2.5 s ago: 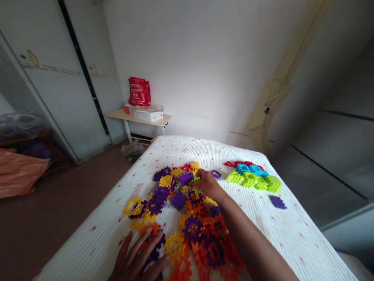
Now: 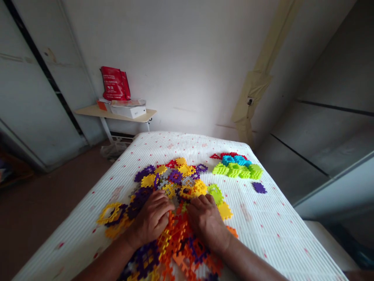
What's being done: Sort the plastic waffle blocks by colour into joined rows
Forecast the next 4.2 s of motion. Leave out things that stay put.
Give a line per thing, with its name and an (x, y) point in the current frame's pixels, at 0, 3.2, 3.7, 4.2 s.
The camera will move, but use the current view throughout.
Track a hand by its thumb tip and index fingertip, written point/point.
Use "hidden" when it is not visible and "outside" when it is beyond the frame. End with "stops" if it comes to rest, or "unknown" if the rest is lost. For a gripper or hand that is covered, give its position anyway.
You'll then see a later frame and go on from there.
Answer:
pile of mixed-colour waffle blocks: (169, 217) (175, 201) stops
left hand: (166, 211)/(175, 213) (174, 212)/(175, 214) unknown
right hand: (189, 212)/(191, 217) (230, 168)/(223, 166) (226, 177)/(221, 177) (219, 200)/(217, 191)

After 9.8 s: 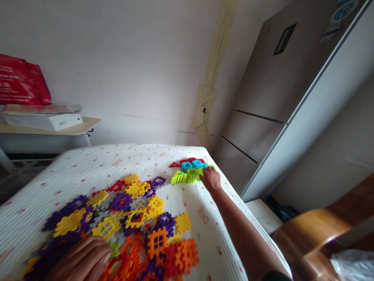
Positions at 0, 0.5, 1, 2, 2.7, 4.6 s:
right hand: (201, 175)/(203, 174) (202, 177)/(204, 176) (202, 177)/(204, 177) (185, 203)/(186, 210) stops

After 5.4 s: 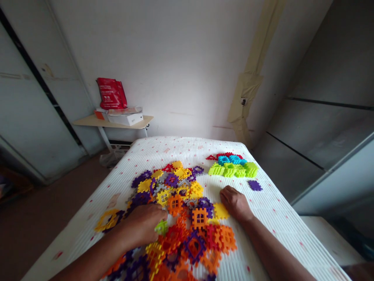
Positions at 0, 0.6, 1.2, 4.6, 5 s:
lime green waffle block: (161, 227) (168, 216) (189, 198) (241, 171) hidden
left hand: (153, 233)/(164, 226) (158, 212)/(163, 214) (176, 196)/(185, 200) unknown
right hand: (222, 194)/(222, 200) (223, 194)/(223, 199) (207, 199)/(206, 187) (240, 171)/(241, 171) (242, 174)/(242, 176)

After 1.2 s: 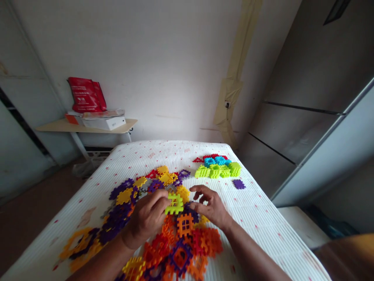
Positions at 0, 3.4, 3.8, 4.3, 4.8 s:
lime green waffle block: (174, 205) (226, 171) hidden hidden hidden
right hand: (191, 204)/(191, 191) (225, 172)/(226, 172) (226, 175)/(227, 177) stops

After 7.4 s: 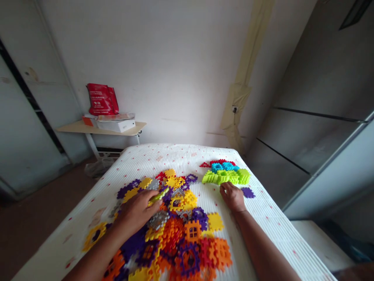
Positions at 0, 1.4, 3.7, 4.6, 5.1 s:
lime green waffle block: (160, 195) (199, 181) hidden hidden hidden
left hand: (159, 200)/(160, 196) (154, 203)/(155, 192) (142, 213)/(146, 204) (144, 213)/(150, 204) unknown
right hand: (223, 187)/(222, 190) (202, 185)/(198, 179) unknown

